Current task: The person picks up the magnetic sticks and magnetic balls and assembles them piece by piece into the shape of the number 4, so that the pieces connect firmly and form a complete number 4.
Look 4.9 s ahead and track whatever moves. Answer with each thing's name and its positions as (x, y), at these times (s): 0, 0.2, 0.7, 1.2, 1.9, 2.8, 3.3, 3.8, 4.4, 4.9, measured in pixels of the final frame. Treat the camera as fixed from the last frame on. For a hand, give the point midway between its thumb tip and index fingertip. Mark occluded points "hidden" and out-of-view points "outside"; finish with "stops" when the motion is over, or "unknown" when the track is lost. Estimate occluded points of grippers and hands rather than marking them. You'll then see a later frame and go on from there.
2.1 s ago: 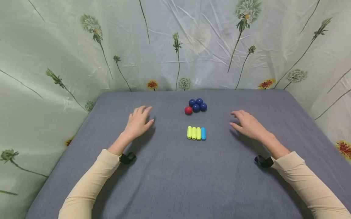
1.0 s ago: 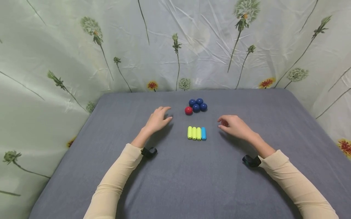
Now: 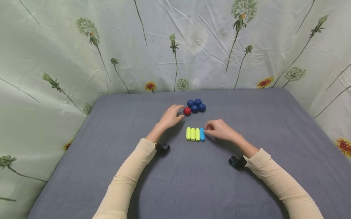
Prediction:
red magnetic ball: (188, 111) (188, 111) (188, 111) (187, 113) (185, 116) stops
light blue magnetic stick: (202, 134) (202, 134) (202, 135) (204, 134) (206, 126) (198, 119) (195, 118) (193, 118) stops
left hand: (183, 111) (184, 110) (187, 110) (187, 112) (186, 116) stops
right hand: (203, 131) (202, 132) (204, 134) (205, 134) (203, 127) (195, 120) (192, 118) (191, 117) (190, 117) (195, 117)

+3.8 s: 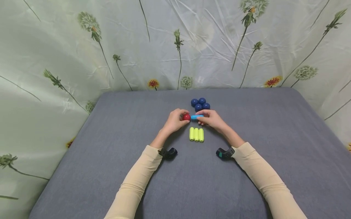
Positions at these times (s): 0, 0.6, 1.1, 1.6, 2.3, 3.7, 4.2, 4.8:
dark blue magnetic ball: (206, 106) (206, 106) (206, 106) (206, 106) (206, 106) (207, 110) (208, 113) (204, 117)
right hand: (195, 117) (194, 117) (199, 117) (208, 110) (206, 106) (205, 110) (205, 113) (201, 117)

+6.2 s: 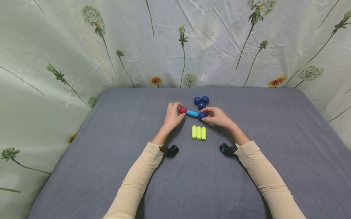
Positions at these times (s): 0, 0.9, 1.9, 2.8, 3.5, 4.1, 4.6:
light blue magnetic stick: (192, 114) (186, 113) (184, 115) stops
dark blue magnetic ball: (202, 116) (193, 120) (186, 123) stops
neon yellow magnetic stick: (194, 132) (194, 132) (194, 132) (200, 138) (203, 128) (202, 124) (200, 123)
neon yellow magnetic stick: (199, 133) (199, 133) (199, 133) (209, 148) stops
neon yellow magnetic stick: (203, 134) (203, 134) (203, 134) (216, 146) stops
right hand: (201, 116) (194, 120) (192, 129) (196, 136) (199, 125) stops

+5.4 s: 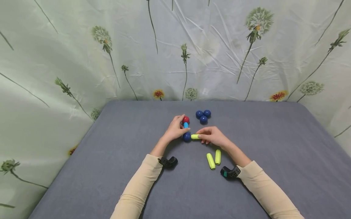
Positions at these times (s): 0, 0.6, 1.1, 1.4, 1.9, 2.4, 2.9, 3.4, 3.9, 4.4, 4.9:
dark blue magnetic ball: (203, 120) (203, 120) (203, 120) (203, 120) (203, 120) (203, 120) (203, 120) (203, 120) (207, 123) (207, 129) (208, 134)
left hand: (186, 121) (186, 123) (190, 131) (191, 137) stops
right hand: (196, 136) (198, 137) (198, 137) (198, 137) (201, 134) (209, 125) (205, 121) (203, 120) (207, 124) (206, 129) (206, 134)

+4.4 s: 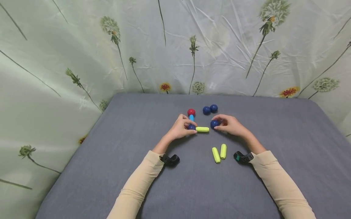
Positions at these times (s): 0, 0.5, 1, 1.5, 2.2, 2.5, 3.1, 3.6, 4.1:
dark blue magnetic ball: (214, 124) (215, 129) (215, 131) (214, 132) stops
right hand: (213, 124) (213, 129) (212, 132) (211, 132) (211, 132) (210, 132) (210, 132) (216, 135) (214, 145)

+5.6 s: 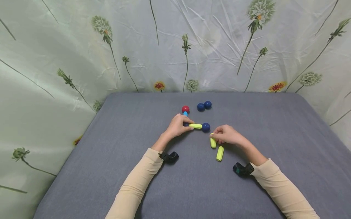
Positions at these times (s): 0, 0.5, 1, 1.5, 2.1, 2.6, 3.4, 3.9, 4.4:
neon yellow magnetic stick: (213, 141) (215, 131) (217, 126) (214, 120) (209, 117) (207, 118) stops
left hand: (193, 126) (193, 127) (193, 126) (193, 126) (193, 127) (193, 126) (193, 127) (197, 127) (204, 127)
right hand: (211, 138) (215, 129) (216, 123) (213, 118) (208, 115) stops

